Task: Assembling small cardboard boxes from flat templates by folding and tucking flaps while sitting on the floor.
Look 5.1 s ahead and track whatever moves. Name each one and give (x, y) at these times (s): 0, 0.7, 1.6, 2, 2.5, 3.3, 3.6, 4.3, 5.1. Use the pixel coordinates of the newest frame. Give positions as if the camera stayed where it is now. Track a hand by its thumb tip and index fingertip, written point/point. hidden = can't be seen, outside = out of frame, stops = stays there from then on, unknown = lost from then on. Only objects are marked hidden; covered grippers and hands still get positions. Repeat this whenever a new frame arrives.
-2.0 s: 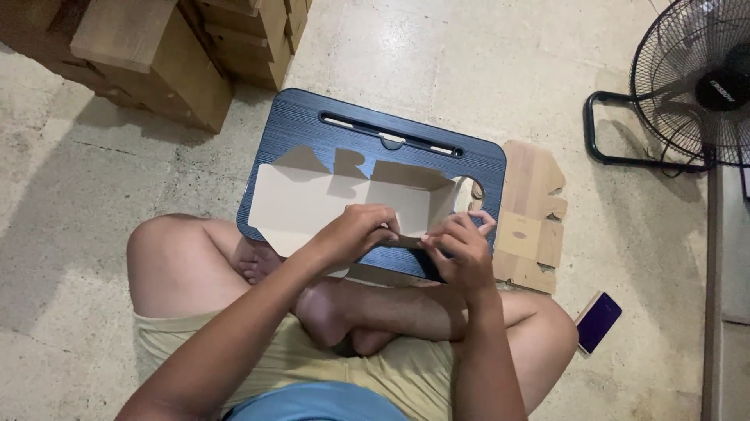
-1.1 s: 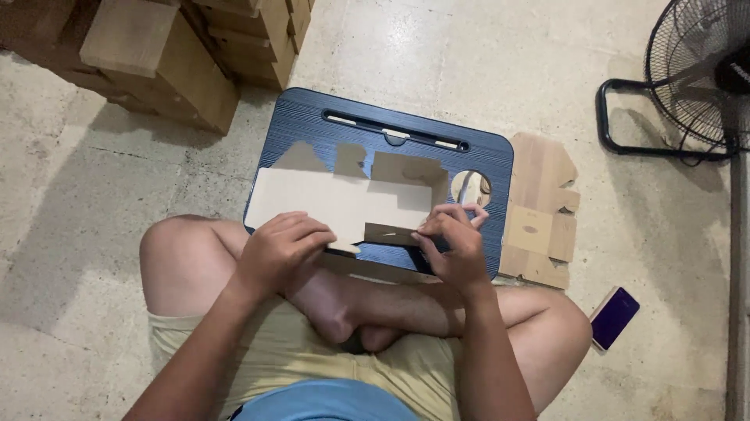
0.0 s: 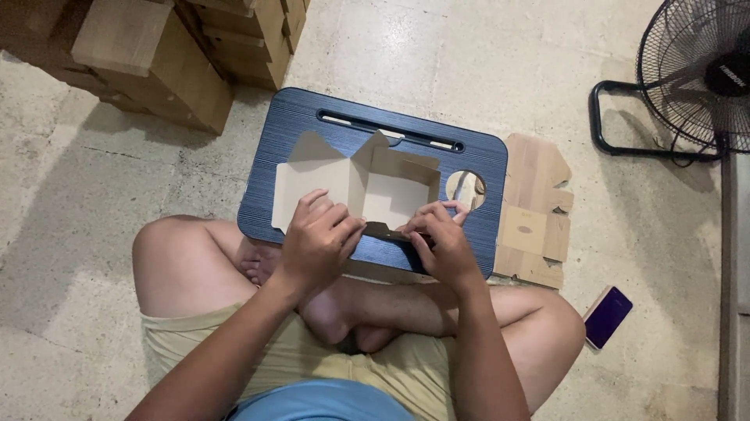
wood-patterned cardboard box: (363, 193) (362, 177) (372, 205) (413, 204) (408, 193) (396, 177) (397, 177) (395, 176) (404, 193)
left hand: (365, 224)/(360, 227) (363, 220)/(366, 226) (320, 239)/(324, 236) (375, 239)/(372, 230) (356, 230)/(352, 223) (359, 215)/(357, 215) (363, 218)/(364, 216) (369, 218)/(369, 210) (358, 221)/(365, 211)
right hand: (407, 233)/(406, 232) (384, 241)/(381, 238) (420, 241)/(412, 238) (397, 261)/(391, 240) (401, 235)/(394, 238) (395, 218)/(387, 223) (395, 214)/(388, 218) (392, 215)/(386, 215) (386, 227)/(383, 224)

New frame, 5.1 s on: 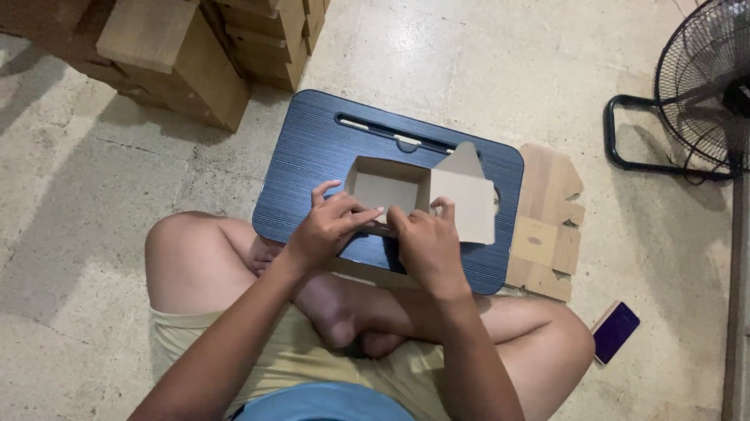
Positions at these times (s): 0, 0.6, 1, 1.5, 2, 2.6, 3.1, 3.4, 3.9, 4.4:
wood-patterned cardboard box: (418, 198) (417, 194) (416, 198) (423, 201) (433, 200) (431, 190) (427, 187) (426, 187) (429, 186) (401, 199)
left hand: (371, 224)/(379, 215) (383, 228)/(389, 219) (373, 217)/(384, 210) (386, 223)/(394, 219) (390, 231)/(392, 224) (383, 228)/(387, 225) (382, 223)/(384, 224) (383, 220)/(384, 220) (389, 221)/(384, 202) (393, 242)/(361, 168)
right hand: (398, 231)/(396, 227) (403, 230)/(396, 223) (442, 257)/(414, 245) (423, 230)/(418, 230) (413, 224)/(408, 226) (412, 222)/(412, 228) (415, 217)/(410, 226) (408, 219)/(405, 228) (414, 221)/(405, 218) (409, 265)/(431, 223)

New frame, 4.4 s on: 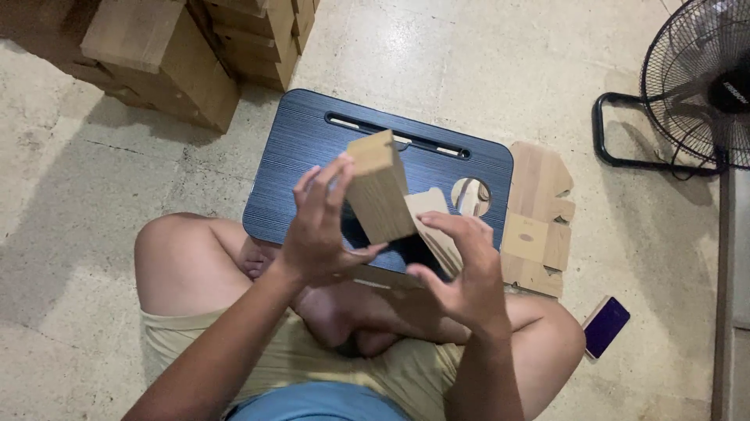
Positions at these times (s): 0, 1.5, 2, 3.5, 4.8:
wood-patterned cardboard box: (393, 199) (397, 244) (385, 233) (387, 241) (358, 233)
left hand: (386, 242)/(353, 169) (392, 300)/(387, 213) (371, 268)/(356, 181) (381, 292)/(366, 204) (352, 289)/(331, 181)
right hand: (402, 265)/(423, 223) (404, 256)/(419, 215) (415, 323)/(437, 238) (416, 272)/(404, 248) (386, 299)/(394, 234)

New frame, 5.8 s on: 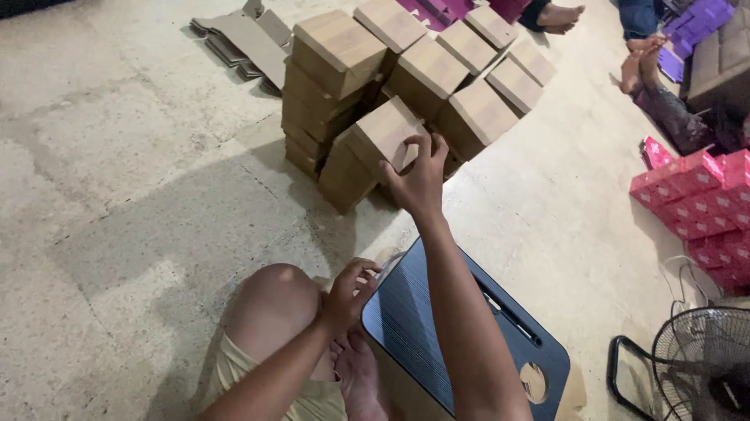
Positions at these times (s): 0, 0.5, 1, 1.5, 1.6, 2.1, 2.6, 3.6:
left hand: (377, 279)/(380, 267) (379, 277)/(383, 272) (379, 276)/(382, 272) (402, 318)/(397, 302) (410, 329)/(406, 319) (479, 393)/(474, 388) (485, 388)/(487, 386) (490, 392)/(490, 390)
right hand: (380, 164)/(410, 143) (374, 155)/(399, 134) (376, 154)/(406, 134) (450, 304)/(468, 278) (472, 336)/(488, 310) outside outside outside

